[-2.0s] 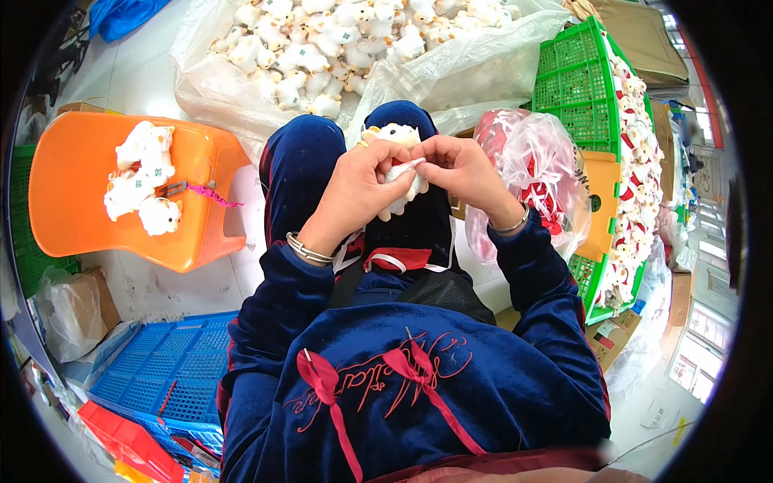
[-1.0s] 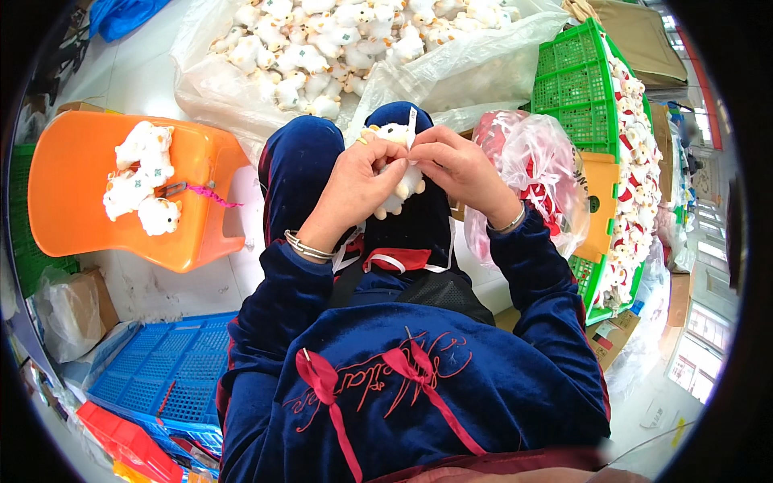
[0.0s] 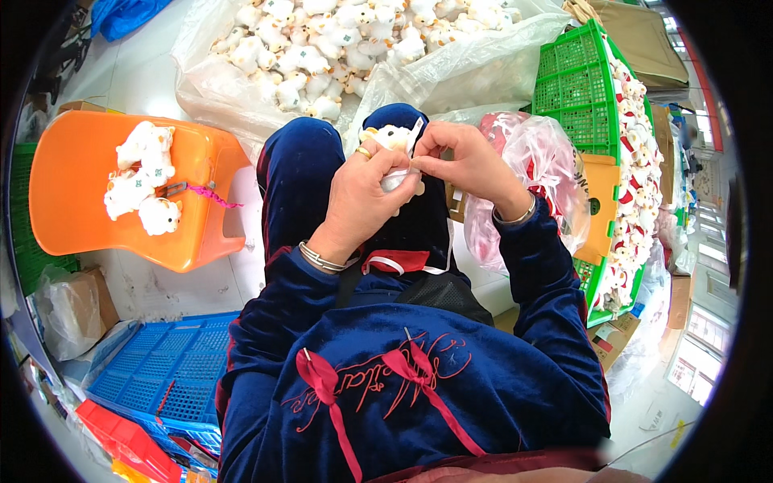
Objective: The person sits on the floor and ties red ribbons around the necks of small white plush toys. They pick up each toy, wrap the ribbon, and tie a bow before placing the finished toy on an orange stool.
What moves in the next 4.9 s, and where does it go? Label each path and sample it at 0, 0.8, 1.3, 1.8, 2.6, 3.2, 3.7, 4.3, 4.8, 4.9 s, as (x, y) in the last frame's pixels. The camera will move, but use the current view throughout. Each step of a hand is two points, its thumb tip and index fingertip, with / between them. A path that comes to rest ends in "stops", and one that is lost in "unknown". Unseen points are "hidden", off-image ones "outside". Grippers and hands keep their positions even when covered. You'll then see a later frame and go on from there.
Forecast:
left hand: (415, 174)/(405, 165) (407, 168)/(403, 158) (403, 163)/(403, 156) (405, 163)/(406, 154) (412, 165)/(412, 154) (406, 158)/(407, 156) stops
right hand: (413, 162)/(420, 159) (409, 156)/(411, 163) (418, 139)/(414, 133) (414, 156)/(413, 148) (407, 149)/(411, 148) (416, 164)/(416, 161) (413, 163)/(416, 152) stops

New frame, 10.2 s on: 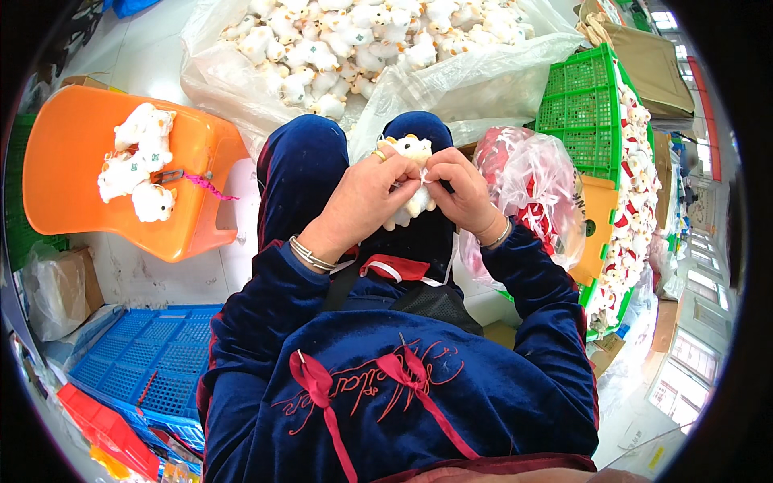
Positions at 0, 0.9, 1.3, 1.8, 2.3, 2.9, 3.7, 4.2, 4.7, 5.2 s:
small white plush toy: (407, 181) (408, 181) (409, 181) (408, 180) (408, 183) (389, 186) (361, 188) stops
red bib with white ribbon ties: (423, 176) (421, 176) (423, 173) (419, 169) (418, 173) (395, 172) (363, 181) (356, 184) (363, 184) (363, 187)
left hand: (412, 184)/(409, 178) (410, 184)/(408, 175) (410, 182)/(413, 171) (410, 177)/(411, 171) (403, 183)/(402, 174) (379, 193)/(374, 195) (350, 199)/(338, 204) (348, 193)/(345, 202) (357, 193)/(359, 191) (359, 199)/(361, 193)
right hand: (424, 184)/(430, 175) (426, 185)/(432, 176) (447, 166)/(453, 155) (431, 175)/(428, 162) (444, 175)/(433, 169) (443, 158)/(441, 147) (386, 145)/(387, 170) (347, 200)/(352, 175) (370, 185)/(370, 176) (372, 193)/(374, 185)

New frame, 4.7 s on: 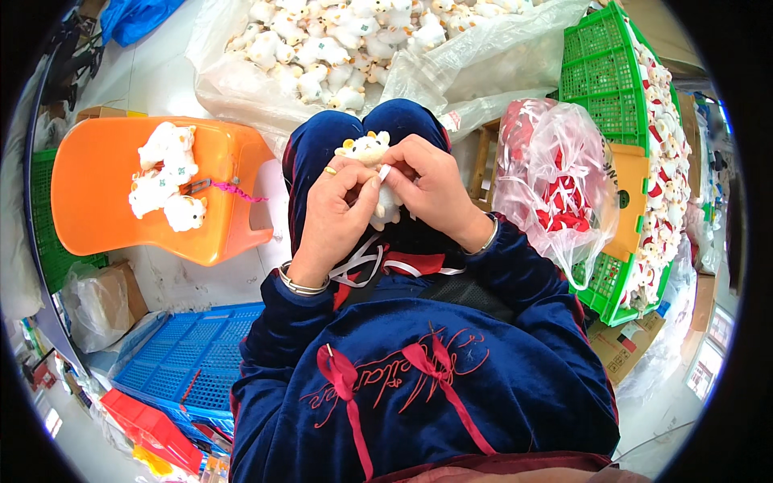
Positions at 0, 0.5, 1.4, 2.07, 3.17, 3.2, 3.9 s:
left hand: (376, 183)/(379, 180) (380, 188)/(381, 181) (397, 230)/(394, 224) (385, 219)/(383, 216) (381, 180)/(383, 171) (382, 179)/(384, 171) (382, 188)/(382, 164)
right hand: (388, 173)/(388, 164) (391, 181)/(393, 172) (392, 188)/(393, 180) (390, 187)/(388, 180) (387, 166)/(388, 171) (387, 165)/(388, 170) (395, 165)/(393, 167)

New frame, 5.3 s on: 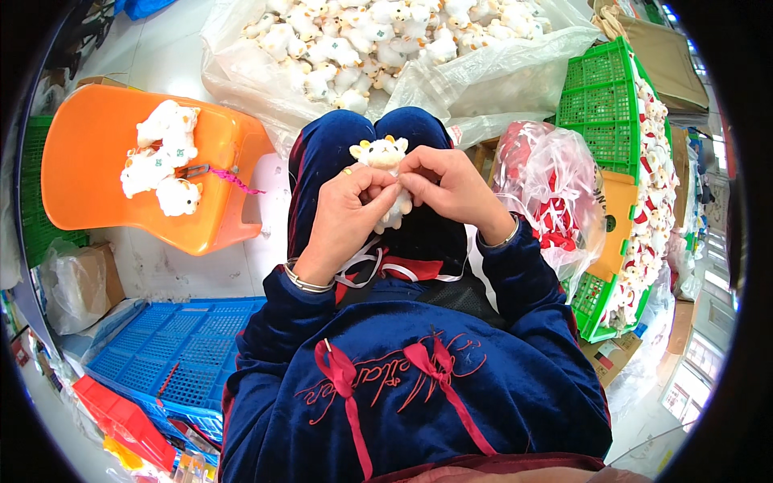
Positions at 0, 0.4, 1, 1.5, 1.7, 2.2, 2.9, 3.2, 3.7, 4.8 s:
red bib with white ribbon ties: (394, 176) (398, 175) (405, 175) (406, 177) (407, 177) (407, 170) (410, 171) (407, 167) (401, 164) (398, 167)
left hand: (394, 189)/(393, 186) (395, 179)/(399, 167) (396, 179)/(396, 178) (393, 178)/(394, 173) (391, 177)/(393, 174) (399, 177)/(401, 174) (404, 178)/(404, 171) (403, 175)/(400, 170) (399, 171)/(397, 168) (396, 174)/(392, 174)
right hand: (403, 179)/(402, 179) (404, 172)/(400, 175) (416, 163)/(411, 169) (418, 178)/(423, 185) (419, 181)/(425, 190) (415, 165)/(407, 165) (411, 163)/(405, 159) (410, 170)/(402, 165) (406, 168)/(403, 161) (409, 173)/(406, 168)

